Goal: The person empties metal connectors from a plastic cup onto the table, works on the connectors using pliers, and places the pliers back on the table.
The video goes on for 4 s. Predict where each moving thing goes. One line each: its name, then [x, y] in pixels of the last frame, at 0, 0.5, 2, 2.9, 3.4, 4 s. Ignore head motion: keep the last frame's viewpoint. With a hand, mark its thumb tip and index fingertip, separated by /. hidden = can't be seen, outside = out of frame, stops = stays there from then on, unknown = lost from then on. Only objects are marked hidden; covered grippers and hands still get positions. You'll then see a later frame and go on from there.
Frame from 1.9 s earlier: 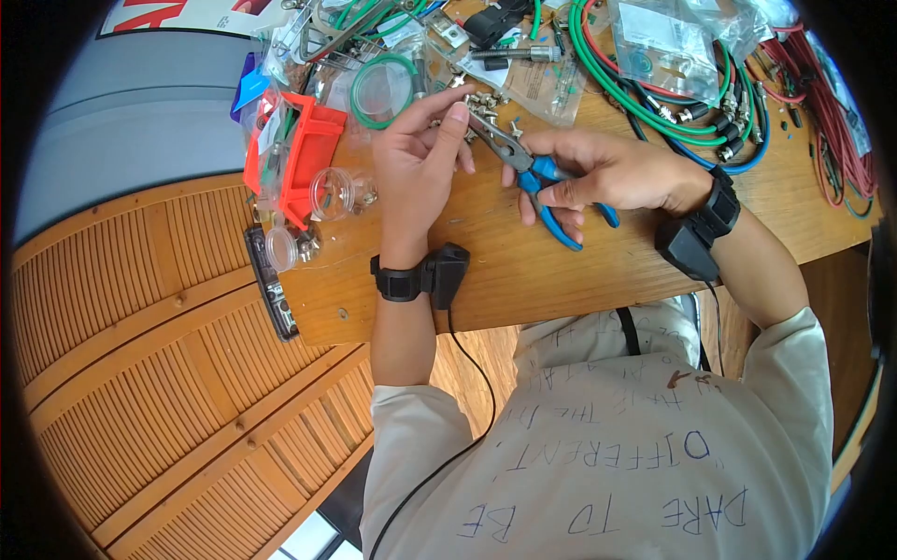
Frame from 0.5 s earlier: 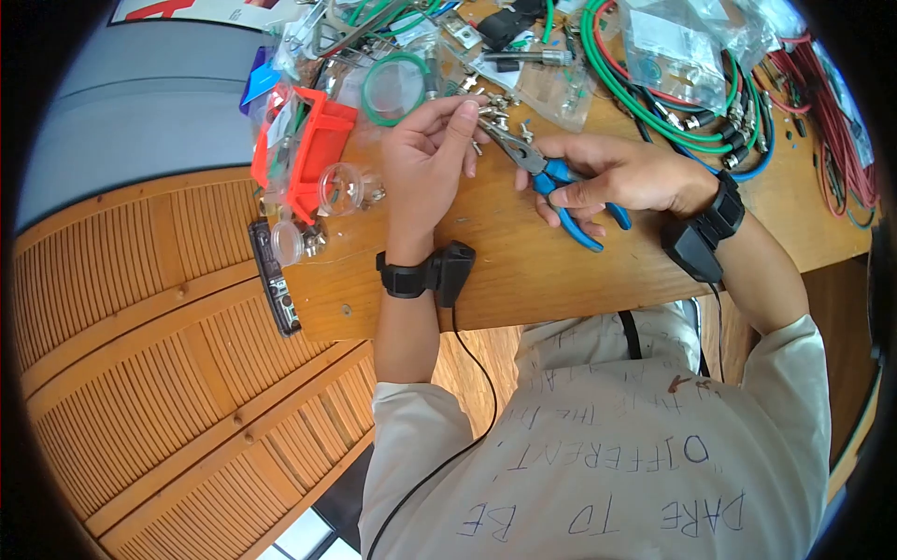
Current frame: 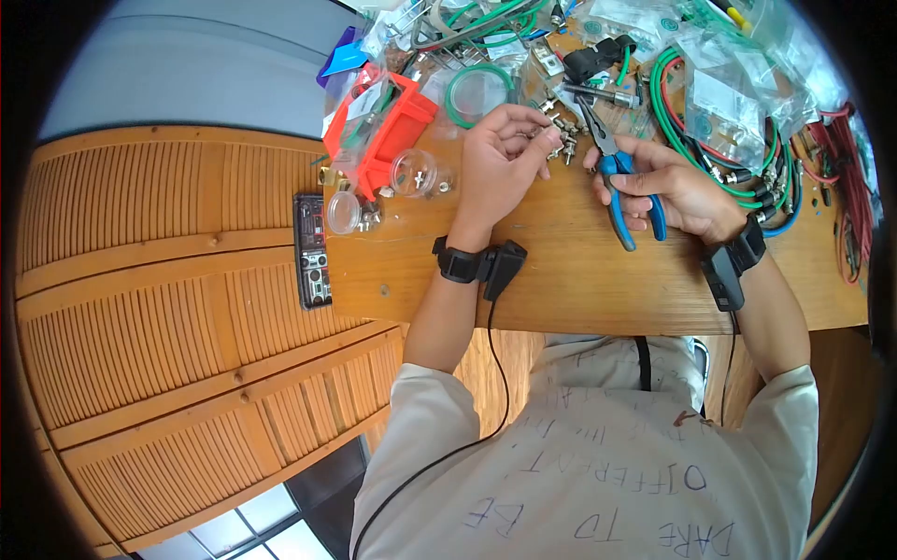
small metal connector: [552, 127] [383, 166] hidden hidden hidden hidden
small metal connector: hidden hidden [549, 144] [575, 199] [575, 162] [554, 125]
left hand: [550, 128]/[548, 114] [390, 162]/[387, 154] [545, 142]/[546, 131] [581, 224]/[575, 216] [583, 166]/[584, 159] [543, 121]/[558, 122]
right hand: [615, 179]/[589, 164] [613, 186]/[590, 172] [614, 193]/[589, 178] [609, 180]/[589, 166] [616, 179]/[598, 165] [613, 203]/[588, 187]

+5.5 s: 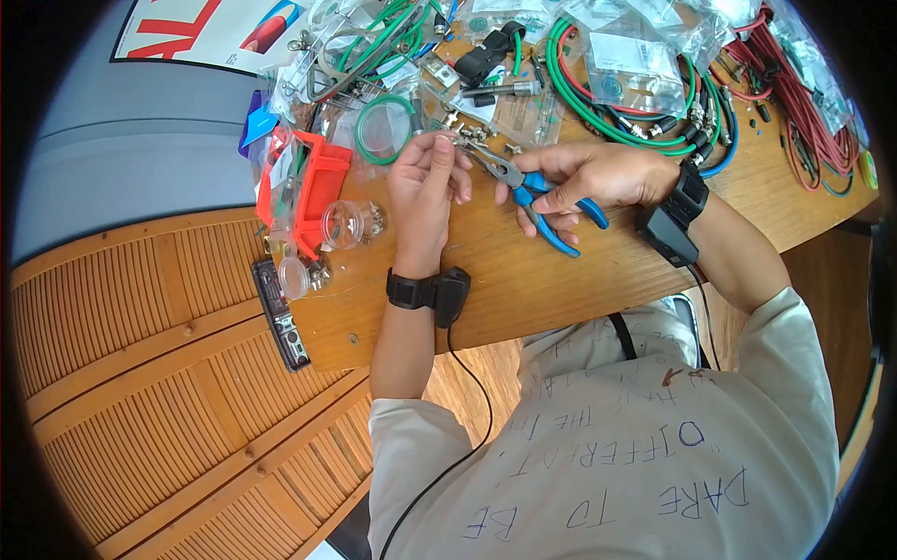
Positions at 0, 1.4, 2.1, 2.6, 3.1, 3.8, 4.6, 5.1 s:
blue-handled needle-nose pliers: [527, 186] [527, 187] [528, 183] [533, 168] [535, 169] [530, 191] stops
small metal connector: [460, 141] [459, 141] [355, 190] hidden hidden hidden hidden hidden
left hand: [439, 139]/[455, 135] [446, 142]/[463, 129] [370, 182]/[364, 173] [375, 207]/[364, 197] [495, 167]/[487, 152] [443, 140]/[459, 137] [449, 145]/[464, 141] [443, 144]/[456, 138]
right hand: [538, 210]/[502, 202] [536, 213]/[502, 207] [533, 206]/[505, 200] [535, 190]/[503, 184] [538, 188]/[513, 184] [540, 217]/[505, 212] stops

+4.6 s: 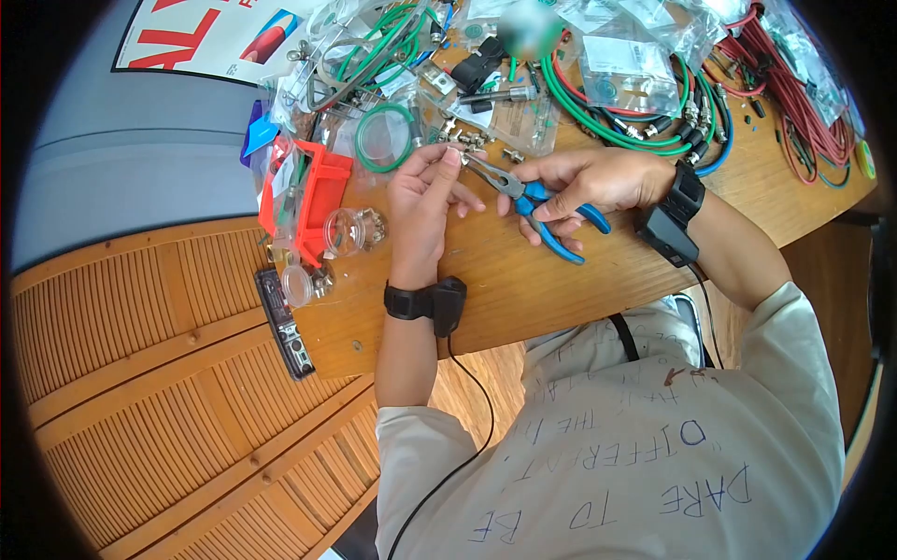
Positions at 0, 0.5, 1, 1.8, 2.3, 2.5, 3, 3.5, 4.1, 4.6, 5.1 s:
small metal connector: [461, 155] [457, 152] [460, 156] [459, 158] [457, 159] [456, 159] [463, 164] [454, 160] [435, 156] [350, 194] [316, 238]
left hand: [447, 152]/[462, 147] [441, 150]/[454, 144] [440, 153]/[454, 145] [444, 153]/[460, 147] [438, 152]/[452, 146] [436, 152]/[451, 145] [451, 154]/[467, 150] [433, 152]/[451, 149] [439, 153]/[454, 150] [370, 191]/[365, 187] [348, 219]/[338, 214]

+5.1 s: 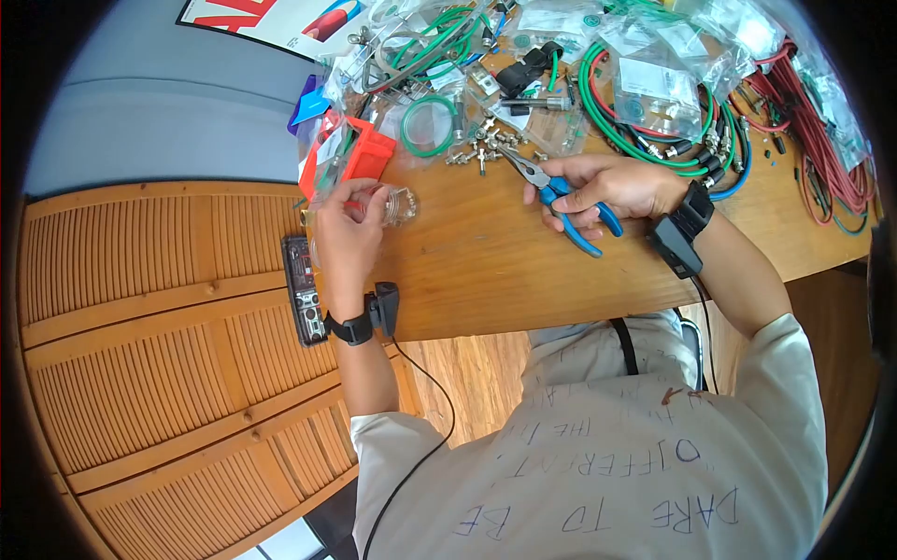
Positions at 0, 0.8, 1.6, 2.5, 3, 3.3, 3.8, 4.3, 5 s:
small metal connector: hidden hidden [488, 145] [486, 151] [468, 145] [478, 141] [492, 153] [487, 154] [480, 150]
left hand: [386, 192]/[377, 187] [462, 153]/[456, 147] [470, 143]/[485, 142] [476, 145]/[494, 140] [453, 136]/[475, 131] [465, 139]/[483, 128] [484, 150]/[497, 147] stops

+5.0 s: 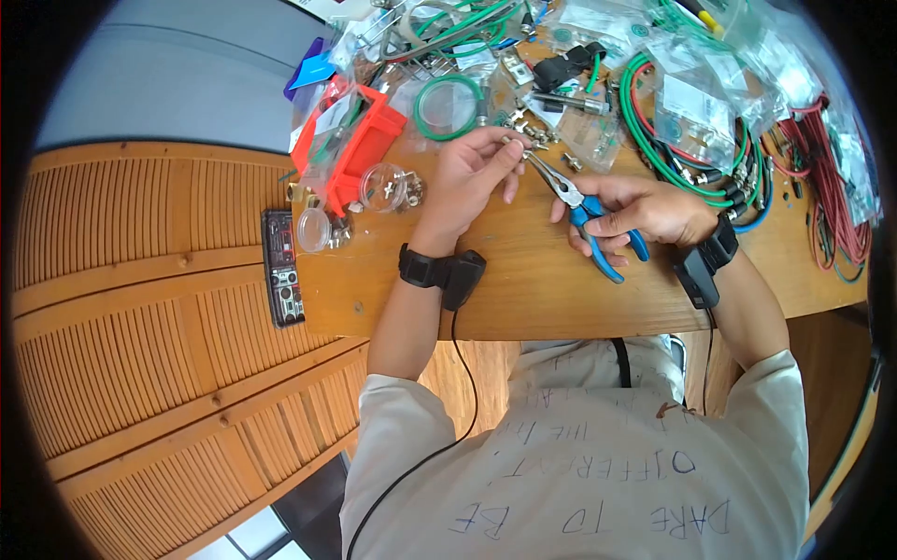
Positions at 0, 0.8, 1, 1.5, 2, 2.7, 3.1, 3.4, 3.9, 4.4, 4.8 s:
small metal connector: [513, 143] [490, 136] hidden hidden hidden hidden hidden hidden hidden hidden hidden
small metal connector: hidden hidden [472, 167] [472, 167] [476, 158] [518, 133] [527, 140] [530, 143] [515, 137] [528, 143] [528, 143]
left hand: [516, 143]/[528, 144] [499, 147]/[506, 126] [417, 157]/[410, 131] [399, 181]/[387, 164] [473, 163]/[474, 148] [503, 125]/[518, 116] [518, 133]/[531, 122] [521, 133]/[534, 120] [497, 126]/[512, 104] [511, 132]/[525, 133] [518, 134]/[529, 135]

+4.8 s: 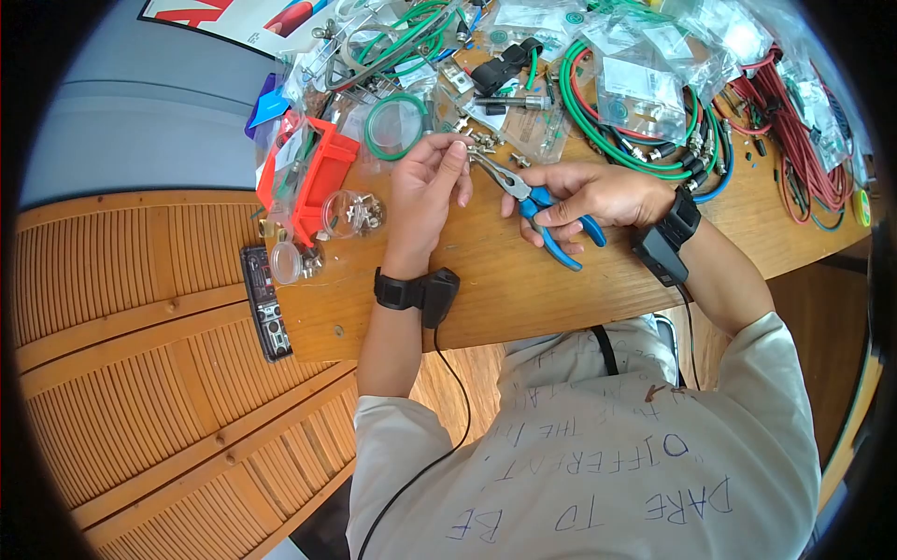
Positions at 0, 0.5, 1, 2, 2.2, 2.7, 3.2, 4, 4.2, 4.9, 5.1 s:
small metal connector: [469, 150] [470, 153] [465, 148] [441, 140] [362, 172] hidden hidden hidden hidden hidden hidden
left hand: [458, 143]/[471, 142] [456, 145]/[471, 140] [453, 143]/[470, 135] [446, 148]/[450, 126] [372, 172]/[362, 159] [403, 190]/[389, 179] [462, 163]/[448, 159] [420, 139]/[428, 140] [441, 139]/[448, 142] [445, 142]/[454, 144] [449, 144]/[455, 144]

